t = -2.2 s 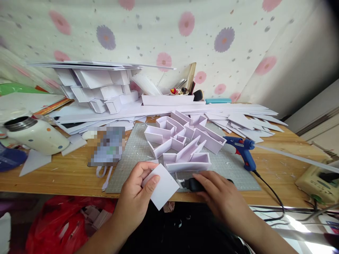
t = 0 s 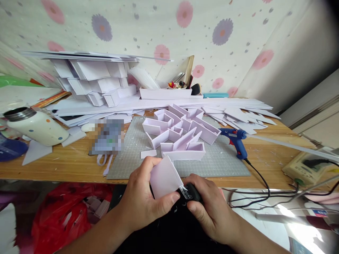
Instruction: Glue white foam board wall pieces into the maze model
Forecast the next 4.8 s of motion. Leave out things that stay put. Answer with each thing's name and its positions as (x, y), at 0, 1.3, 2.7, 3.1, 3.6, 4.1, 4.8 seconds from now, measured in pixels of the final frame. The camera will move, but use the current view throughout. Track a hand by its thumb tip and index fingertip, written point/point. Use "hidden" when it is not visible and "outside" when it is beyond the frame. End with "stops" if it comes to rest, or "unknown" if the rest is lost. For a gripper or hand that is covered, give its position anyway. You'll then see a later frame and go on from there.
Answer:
square white foam board piece: (165, 179) (162, 184) (183, 172) (184, 172) (184, 171) (184, 171) (181, 171)
black utility knife: (194, 194) (192, 200) (201, 178) (200, 183) (205, 186) (222, 207) (221, 209)
left hand: (174, 190)/(164, 167) (171, 195)/(160, 175) (184, 168)/(181, 177) (184, 168)/(181, 180) (184, 169)/(181, 180) (185, 168)/(180, 179) (180, 170)/(176, 178)
right hand: (190, 205)/(187, 198) (185, 212)/(182, 204) (195, 175)/(198, 191) (192, 176)/(195, 192) (192, 174)/(198, 194) (190, 174)/(202, 193) (193, 175)/(198, 194)

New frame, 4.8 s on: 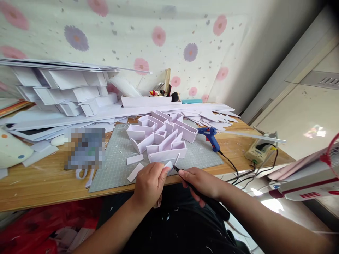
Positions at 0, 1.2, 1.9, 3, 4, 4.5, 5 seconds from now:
square white foam board piece: (167, 168) (150, 183) (150, 186) (153, 190) (154, 203) (154, 206) (149, 201)
black utility knife: (203, 195) (188, 166) (176, 188) (178, 193) (177, 186) (175, 182) (172, 179)
left hand: (166, 167)/(163, 176) (163, 196)/(155, 164) (164, 203)/(153, 170) (166, 209)/(155, 174) (168, 228)/(158, 183) (168, 232)/(159, 184) (162, 223)/(155, 184)
right hand: (178, 171)/(185, 187) (175, 170)/(178, 174) (173, 188)/(171, 192) (171, 186)/(173, 193) (174, 185)/(170, 187) (172, 181)/(170, 183) (172, 178)/(171, 181)

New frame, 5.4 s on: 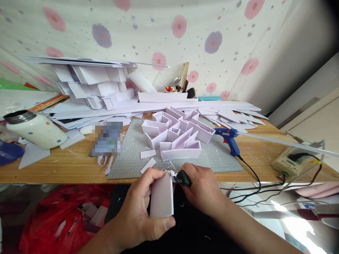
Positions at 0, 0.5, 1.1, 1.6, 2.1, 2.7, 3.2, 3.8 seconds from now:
square white foam board piece: (162, 196) (161, 186) (169, 196) (168, 194) (169, 198) (165, 189) (164, 189) (162, 194)
black utility knife: (184, 179) (197, 171) (194, 174) (193, 178) (190, 183) (194, 172) (186, 185) (188, 173)
left hand: (174, 222)/(167, 182) (169, 197)/(160, 170) (182, 228)/(172, 174) (176, 231)/(171, 174) (176, 238)/(174, 177) (178, 216)/(170, 172) (175, 211)/(167, 173) (174, 219)/(166, 173)
right hand: (183, 179)/(183, 180) (186, 175)/(192, 179) (179, 184)/(185, 183) (185, 180)/(185, 182) (192, 181)/(187, 182) (195, 175)/(194, 177) (188, 184)/(183, 186) (191, 176)/(188, 176)

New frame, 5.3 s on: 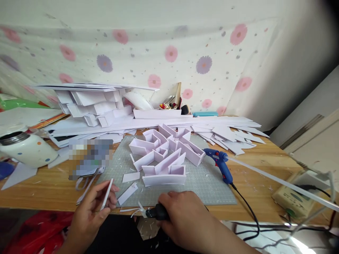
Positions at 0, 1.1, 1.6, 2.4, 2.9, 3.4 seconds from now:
black utility knife: (160, 212) (192, 204) (185, 202) (189, 207) (184, 205) (182, 203)
left hand: (111, 203)/(112, 184) (89, 187)/(122, 181) (89, 188)/(119, 183) (96, 202)/(124, 187) (92, 209)/(120, 195) (99, 202)/(121, 196)
right hand: (159, 225)/(162, 212) (194, 203)/(190, 190) (193, 201)/(190, 190) (190, 204)/(191, 194) (191, 202)/(190, 193) (189, 201)/(189, 188)

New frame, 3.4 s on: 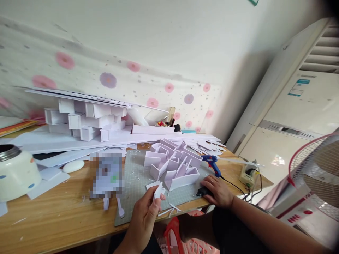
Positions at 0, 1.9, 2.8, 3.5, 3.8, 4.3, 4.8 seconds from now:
square white foam board piece: (158, 192) (160, 186) (163, 183) (171, 184) (170, 181) (172, 182) (173, 180)
black utility knife: (205, 191) (227, 172) stops
left hand: (160, 197)/(166, 194) (160, 178)/(161, 175) (160, 177)/(163, 175) (171, 173)/(170, 187) (177, 177)/(169, 179) (173, 191)/(173, 176) (173, 189)/(176, 175)
right hand: (204, 194)/(200, 185) (234, 193)/(229, 188) (185, 200)/(186, 198) (180, 178)/(177, 180) (180, 179)/(177, 181) (181, 178)/(171, 172) (180, 180)/(172, 172)

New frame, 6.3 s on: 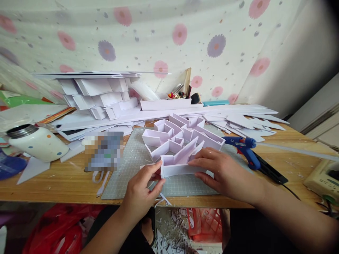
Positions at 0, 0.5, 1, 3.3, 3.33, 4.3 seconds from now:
square white foam board piece: (162, 169) (157, 168) hidden (164, 182) (164, 183) (158, 179)
left hand: (162, 178)/(163, 162) (154, 176)/(153, 162) unknown
right hand: (198, 173)/(187, 168) (240, 166)/(234, 167) (254, 182)/(245, 178) unknown

